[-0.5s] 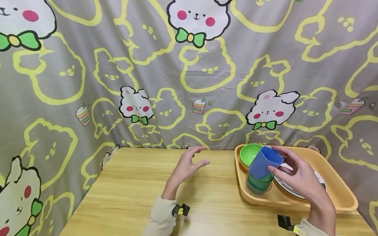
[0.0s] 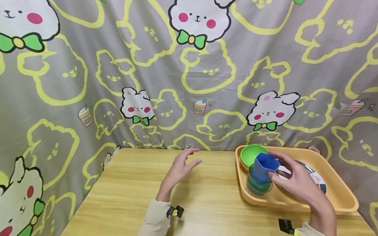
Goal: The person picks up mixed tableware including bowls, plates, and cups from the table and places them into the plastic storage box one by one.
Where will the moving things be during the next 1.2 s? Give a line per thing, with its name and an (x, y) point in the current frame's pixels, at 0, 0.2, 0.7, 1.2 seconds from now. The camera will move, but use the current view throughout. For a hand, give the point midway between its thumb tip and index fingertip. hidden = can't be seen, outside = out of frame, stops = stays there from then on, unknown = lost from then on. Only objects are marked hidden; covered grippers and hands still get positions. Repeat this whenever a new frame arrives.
blue faceted plastic cup: (264, 168) (261, 170) (260, 174) (262, 177)
left hand: (201, 156) (199, 157) (189, 158) (177, 162)
right hand: (269, 163) (265, 167) (263, 172) (266, 177)

